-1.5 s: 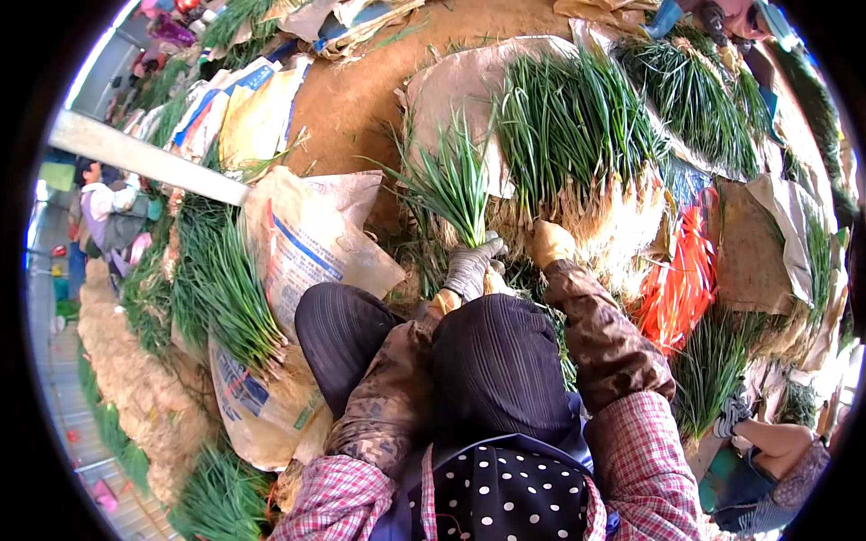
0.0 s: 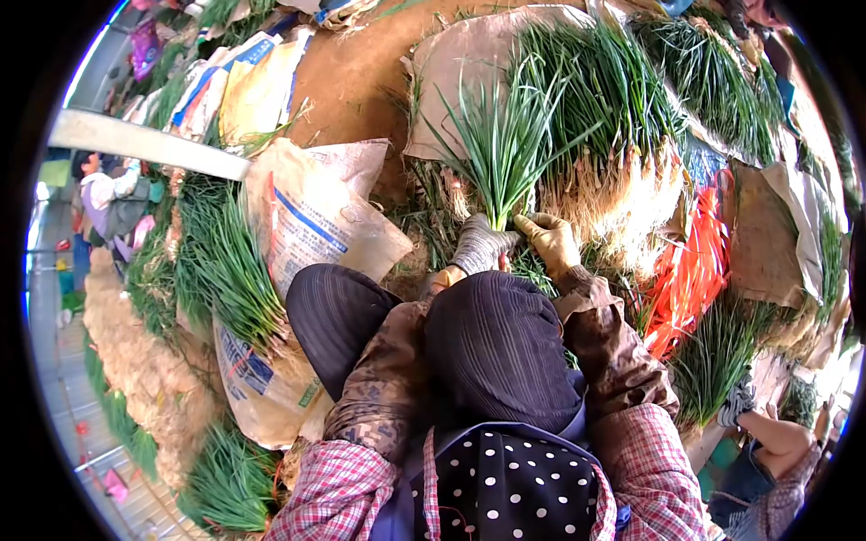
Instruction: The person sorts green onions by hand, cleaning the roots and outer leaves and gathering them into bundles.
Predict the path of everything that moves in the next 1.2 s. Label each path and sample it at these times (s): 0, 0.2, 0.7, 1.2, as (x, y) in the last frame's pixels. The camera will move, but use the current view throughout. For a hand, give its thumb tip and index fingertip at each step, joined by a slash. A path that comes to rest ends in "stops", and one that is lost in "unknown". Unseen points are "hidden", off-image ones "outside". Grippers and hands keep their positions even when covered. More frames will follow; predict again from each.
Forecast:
left hand: (519, 234)/(504, 235) (521, 231)/(505, 228) (516, 231)/(504, 231) (505, 229)/(488, 224)
right hand: (522, 214)/(521, 217) (533, 201)/(523, 203) (523, 229)/(523, 235) (512, 236)/(514, 236)

